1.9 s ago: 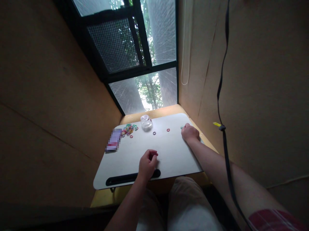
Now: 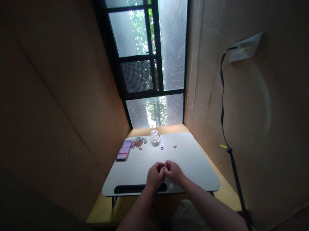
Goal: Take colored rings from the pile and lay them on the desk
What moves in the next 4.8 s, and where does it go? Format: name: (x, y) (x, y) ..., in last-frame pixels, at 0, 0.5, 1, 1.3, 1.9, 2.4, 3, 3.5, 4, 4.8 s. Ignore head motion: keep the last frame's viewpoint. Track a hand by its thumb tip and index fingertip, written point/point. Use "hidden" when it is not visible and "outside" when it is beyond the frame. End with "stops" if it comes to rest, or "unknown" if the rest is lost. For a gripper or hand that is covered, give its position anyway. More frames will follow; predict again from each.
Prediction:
left hand: (163, 169)/(165, 166) (164, 169)/(165, 170) (163, 168)/(163, 169) (163, 167)/(163, 168) (163, 166)/(164, 170) (163, 168)/(163, 170) (163, 168)/(163, 170) (163, 168)/(165, 168) (164, 170)/(166, 171) (166, 171)/(167, 173)

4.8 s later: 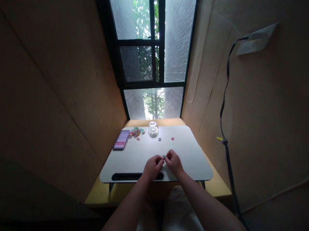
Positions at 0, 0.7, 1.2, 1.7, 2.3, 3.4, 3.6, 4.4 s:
right hand: (165, 156)/(168, 158) (165, 158)/(166, 161) (164, 158)/(164, 160) stops

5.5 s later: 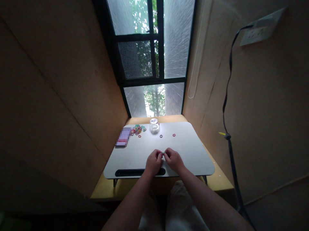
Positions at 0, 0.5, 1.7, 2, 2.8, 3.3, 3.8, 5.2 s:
green ring: (163, 153) (164, 153) (163, 153) (163, 153) (164, 153) (170, 146) (165, 153) (178, 140)
right hand: (165, 154)/(166, 156) (166, 154)/(167, 156) (165, 154)/(165, 156) (166, 154)/(165, 156) (166, 152)/(166, 154) (171, 147)/(170, 148) (165, 154)/(165, 155) (180, 139)/(180, 140)

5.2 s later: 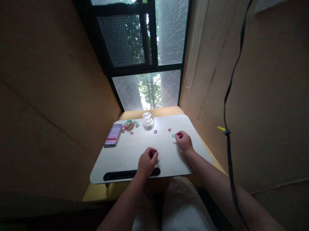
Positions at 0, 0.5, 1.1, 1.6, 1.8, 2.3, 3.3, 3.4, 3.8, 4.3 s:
green ring: (174, 136) (181, 129) stops
left hand: (157, 153)/(156, 154) (159, 153)/(157, 153) (159, 153)/(157, 154) (159, 154)/(158, 155) (158, 154)/(158, 154) (158, 154)/(158, 154) (137, 134)/(132, 131) (137, 134)/(133, 132) (134, 134)/(132, 131) (132, 135)/(130, 131)
right hand: (176, 135)/(176, 136) (182, 130)/(181, 130) (181, 131)/(180, 129) (175, 133)/(177, 126) (173, 134)/(178, 125) (169, 145)/(170, 133) (165, 151)/(165, 142) stops

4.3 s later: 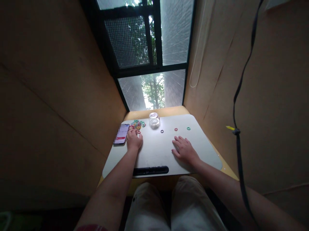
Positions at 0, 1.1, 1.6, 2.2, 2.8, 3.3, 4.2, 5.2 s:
orange ring: hidden hidden (134, 129) (135, 132) (138, 138) (171, 144) (165, 146) (166, 147)
left hand: (140, 134)/(137, 130) (142, 130)/(138, 127) (137, 131)/(137, 128) (139, 132)/(136, 127) (141, 138)/(139, 137) (170, 147)/(170, 143) (163, 148)/(164, 147) (164, 148)/(166, 147)
right hand: (174, 150)/(173, 142) (173, 149)/(172, 142) (173, 150)/(173, 142) (173, 150)/(173, 142) (173, 150)/(173, 142) (174, 148)/(171, 142) (166, 147)/(166, 146) (168, 147)/(168, 149)

